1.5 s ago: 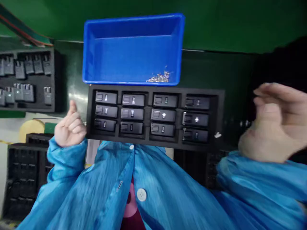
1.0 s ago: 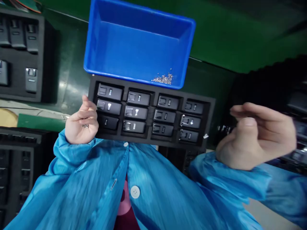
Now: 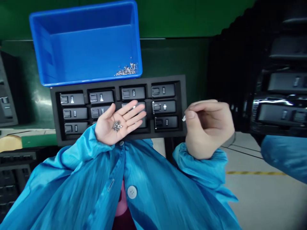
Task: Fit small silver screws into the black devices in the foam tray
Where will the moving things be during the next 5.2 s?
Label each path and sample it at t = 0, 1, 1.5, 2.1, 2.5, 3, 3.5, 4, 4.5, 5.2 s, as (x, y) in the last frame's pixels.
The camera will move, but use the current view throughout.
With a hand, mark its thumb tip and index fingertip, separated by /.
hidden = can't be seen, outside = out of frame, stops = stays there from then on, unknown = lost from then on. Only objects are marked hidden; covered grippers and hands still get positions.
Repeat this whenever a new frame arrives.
handful of small silver screws: (117, 126) (114, 131) (114, 132) (110, 132) stops
left hand: (116, 103)/(135, 100) (110, 112)/(132, 109) (112, 113)/(133, 111) (107, 113)/(126, 111) stops
right hand: (187, 111)/(189, 111) (116, 131)/(116, 134) (117, 134)/(116, 137) (162, 99)/(160, 100) (159, 99)/(158, 100) (160, 98)/(158, 98) (158, 97)/(159, 96) (157, 97)/(160, 96) (158, 96)/(155, 97) (160, 97)/(156, 89)

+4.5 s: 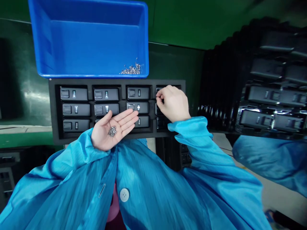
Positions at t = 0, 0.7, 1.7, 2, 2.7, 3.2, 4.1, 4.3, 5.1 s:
left hand: (112, 110)/(128, 110) (111, 110)/(127, 110) (109, 111)/(124, 110) (111, 111)/(128, 111) (108, 112)/(129, 110) (107, 113)/(128, 112) (131, 124)/(132, 122) (130, 124)/(131, 122) (132, 122)/(130, 123)
right hand: (160, 97)/(157, 98) (162, 98)/(158, 90) (163, 101)/(158, 98) (154, 107)/(154, 106) (157, 105)/(158, 104) (154, 104)/(155, 106) (131, 120)/(132, 123) (130, 120)/(128, 122) (132, 122)/(131, 125)

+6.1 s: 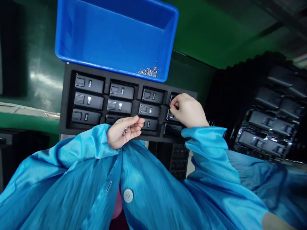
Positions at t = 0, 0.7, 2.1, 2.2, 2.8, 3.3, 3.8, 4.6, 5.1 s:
left hand: (137, 118)/(142, 120) (134, 117)/(141, 120) (133, 118)/(141, 121) (132, 118)/(140, 122) (132, 119)/(139, 123) (130, 118)/(138, 121) stops
right hand: (174, 107)/(173, 107) (173, 107)/(173, 105) (177, 106)/(170, 93) (177, 106)/(168, 94) (176, 105)/(169, 105) (169, 105)/(167, 110) (171, 103)/(169, 107) (170, 105)/(170, 108) (169, 104)/(171, 109)

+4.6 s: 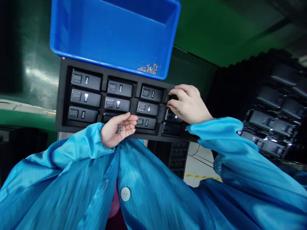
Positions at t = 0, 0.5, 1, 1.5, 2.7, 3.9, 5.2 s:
handful of small silver screws: (118, 129) (118, 129) (119, 129) (119, 129) (117, 129) (122, 130) (126, 134)
left hand: (128, 115)/(135, 118) (127, 115)/(135, 118) (128, 115)/(135, 118) (128, 115)/(135, 118) (129, 116)/(136, 120) (130, 116)/(143, 120) (127, 113)/(151, 116)
right hand: (169, 104)/(169, 106) (168, 102)/(170, 107) (167, 104)/(167, 107) (166, 104)/(166, 107) (171, 104)/(170, 108) (174, 118)/(177, 107) (133, 130)/(132, 132)

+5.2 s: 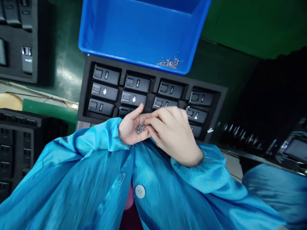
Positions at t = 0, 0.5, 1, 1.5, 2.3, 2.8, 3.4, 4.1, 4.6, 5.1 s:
left hand: (142, 107)/(169, 111) (143, 107)/(170, 113) (144, 108)/(171, 114) (144, 107)/(170, 112) (141, 103)/(159, 109) (137, 102)/(159, 108) (140, 104)/(161, 109) (140, 105)/(165, 109) (151, 114)/(163, 118) (156, 119)/(155, 121)
right hand: (148, 124)/(147, 126) (160, 123)/(156, 124) (158, 124)/(156, 125) (154, 123)/(153, 125) (204, 103)/(202, 106) (194, 103)/(192, 105) (195, 101)/(202, 98) (150, 123)/(150, 126) (157, 120)/(156, 123) (155, 118)/(158, 119)

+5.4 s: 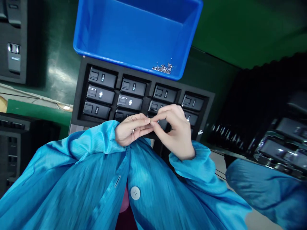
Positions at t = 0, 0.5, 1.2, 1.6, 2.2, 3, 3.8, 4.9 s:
handful of small silver screws: (133, 132) (132, 130) (131, 127) (130, 126) (130, 128) (130, 124) hidden (104, 118)
small silver screw: (151, 120) (195, 94) hidden hidden hidden hidden hidden hidden
left hand: (150, 120)/(146, 122) (147, 116)/(153, 118) (141, 111)/(150, 118) (134, 107)/(155, 111) (129, 106)/(155, 110) (132, 110)/(147, 108) (108, 107)/(114, 98) (113, 114)/(109, 114)
right hand: (154, 120)/(153, 123) (197, 96)/(194, 98) (190, 94)/(186, 95) (189, 101)/(185, 94) (138, 124)/(137, 127) (140, 119)/(140, 118) (151, 106)/(149, 106) (151, 105)/(150, 107)

